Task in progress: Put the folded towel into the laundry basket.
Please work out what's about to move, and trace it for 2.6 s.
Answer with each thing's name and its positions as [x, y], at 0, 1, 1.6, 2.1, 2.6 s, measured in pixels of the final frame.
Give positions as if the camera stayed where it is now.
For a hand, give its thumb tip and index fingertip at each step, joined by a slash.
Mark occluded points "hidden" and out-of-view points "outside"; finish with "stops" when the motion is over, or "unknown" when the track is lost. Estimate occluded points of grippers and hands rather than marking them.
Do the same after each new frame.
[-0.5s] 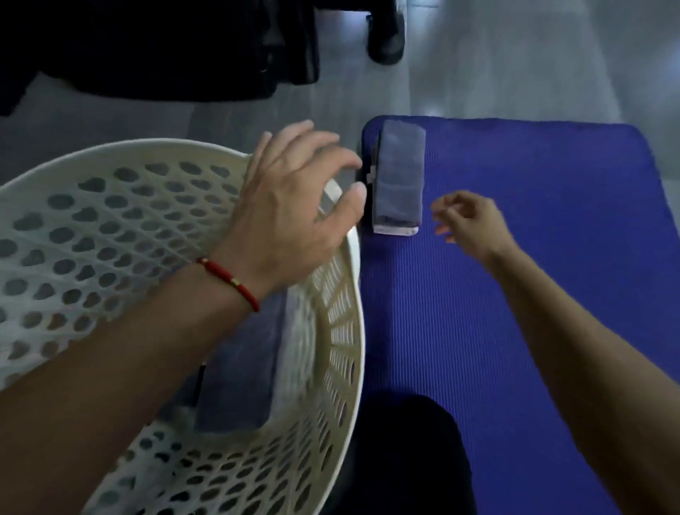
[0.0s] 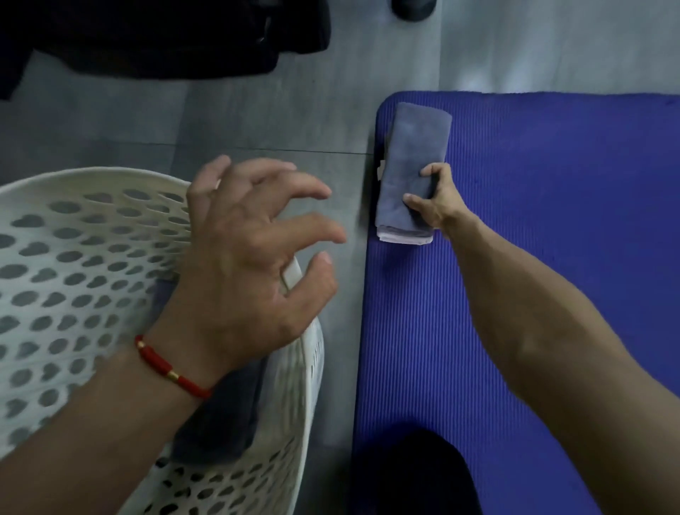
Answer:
folded gray towel stack: [413, 173] hidden hidden outside outside
left hand: [327, 253]/[336, 242] [204, 370]/[170, 250] outside outside outside
right hand: [404, 199]/[421, 177] [447, 405]/[505, 371] outside [119, 410]/[145, 389] [120, 427]/[108, 364]

